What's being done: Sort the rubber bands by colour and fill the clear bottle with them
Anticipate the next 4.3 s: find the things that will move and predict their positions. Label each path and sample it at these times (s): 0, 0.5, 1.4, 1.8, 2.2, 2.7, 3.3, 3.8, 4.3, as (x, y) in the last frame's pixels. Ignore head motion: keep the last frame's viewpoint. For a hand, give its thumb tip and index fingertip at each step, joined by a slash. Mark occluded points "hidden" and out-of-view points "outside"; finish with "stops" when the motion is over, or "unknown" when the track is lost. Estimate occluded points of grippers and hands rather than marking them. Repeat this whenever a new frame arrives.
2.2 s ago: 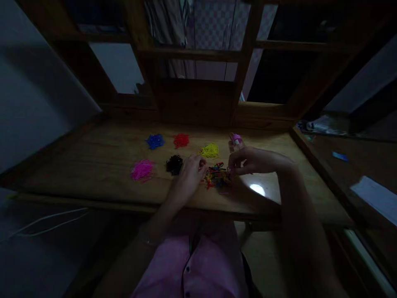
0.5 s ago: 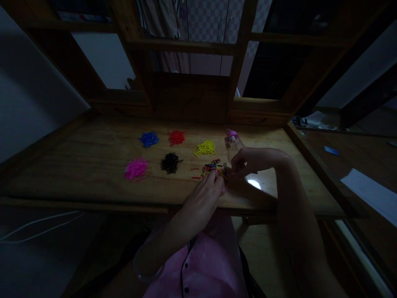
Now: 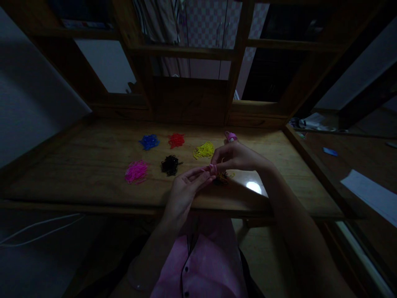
small bunch of pink rubber bands: (213, 169) (202, 169) (136, 139) hidden hidden hidden hidden hidden hidden
left hand: (210, 174)/(209, 168) (198, 169)/(203, 168) (131, 128)/(139, 127) unknown
right hand: (215, 172)/(213, 168) (209, 171)/(204, 172) (218, 140)/(216, 146) (224, 133)/(222, 139) (236, 124)/(231, 135) stops

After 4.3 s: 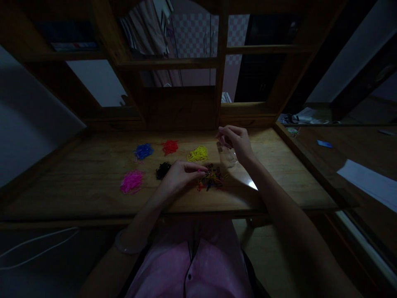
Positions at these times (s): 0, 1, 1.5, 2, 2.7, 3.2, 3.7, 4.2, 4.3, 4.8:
small bunch of pink rubber bands: (204, 172) (206, 164) (209, 166) (206, 165) (206, 163) (211, 166) (211, 167) (208, 165) (208, 162) (203, 160)
left hand: (206, 173)/(208, 170) (207, 166)/(213, 164) (208, 168)/(212, 169) (208, 165)/(208, 165) (205, 164)/(209, 166) (210, 172)/(216, 175) (212, 170)/(213, 172) (211, 168)/(208, 166) (212, 166)/(208, 165) (206, 160)/(204, 161)

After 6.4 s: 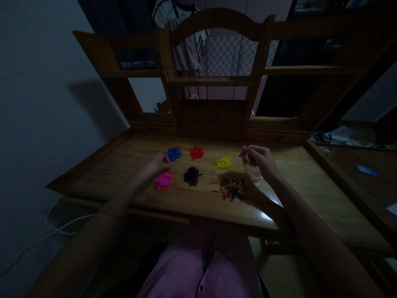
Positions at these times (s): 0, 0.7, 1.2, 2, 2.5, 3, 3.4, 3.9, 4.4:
left hand: (171, 166)/(168, 167) (173, 167)/(173, 166) (173, 164)/(178, 164) (170, 155)/(172, 151) (169, 150)/(169, 150) (166, 152)/(168, 151) (167, 152)/(169, 154) (167, 154)/(168, 154) (163, 153)/(163, 152)

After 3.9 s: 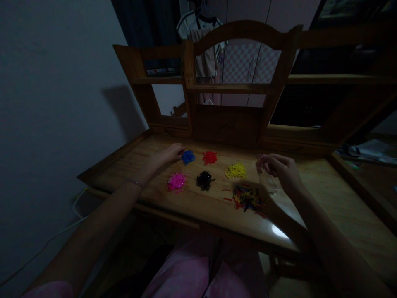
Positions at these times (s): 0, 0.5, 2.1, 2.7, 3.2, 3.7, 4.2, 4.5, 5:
pink rubber band: hidden (180, 158) (180, 158) (169, 170) (172, 167) hidden hidden hidden hidden
left hand: (181, 157)/(182, 156) (178, 155)/(177, 154) (178, 161)/(180, 161) (172, 173)/(174, 173) (170, 166)/(176, 167) (176, 164)/(183, 165) (182, 171)/(186, 176) (215, 187)/(223, 188) (254, 197)/(258, 192)

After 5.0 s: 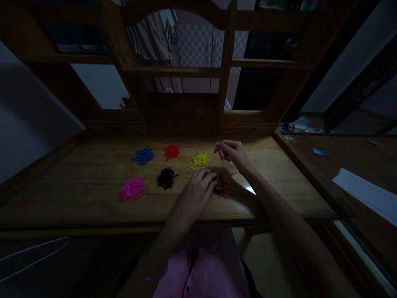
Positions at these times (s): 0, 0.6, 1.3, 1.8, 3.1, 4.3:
red rubber band: hidden hidden (188, 183) (188, 183) (188, 183) (177, 150)
left hand: (215, 183)/(219, 177) (198, 193)/(200, 181) (182, 187)/(184, 196) (188, 195)/(191, 202) (183, 192)/(187, 198) (185, 191)/(187, 180)
right hand: (218, 142)/(216, 153) (212, 149)/(213, 158) (210, 195)/(200, 194) (211, 198)/(207, 198) (207, 194)/(204, 191) (181, 152)/(178, 152)

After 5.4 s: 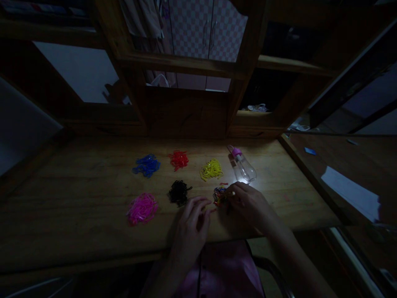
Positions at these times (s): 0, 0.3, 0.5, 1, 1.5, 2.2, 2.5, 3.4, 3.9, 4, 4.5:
left hand: (207, 212)/(212, 203) (207, 212)/(213, 206) (208, 212)/(215, 209) stops
right hand: (234, 197)/(227, 195) (233, 197)/(227, 195) (233, 192)/(231, 193) (239, 187)/(239, 187) (241, 189)/(244, 189) (240, 204)/(234, 203) (240, 206)/(236, 206) (250, 203)/(250, 204) (246, 207)/(240, 205) (246, 207)/(241, 205) (248, 205)/(245, 203)

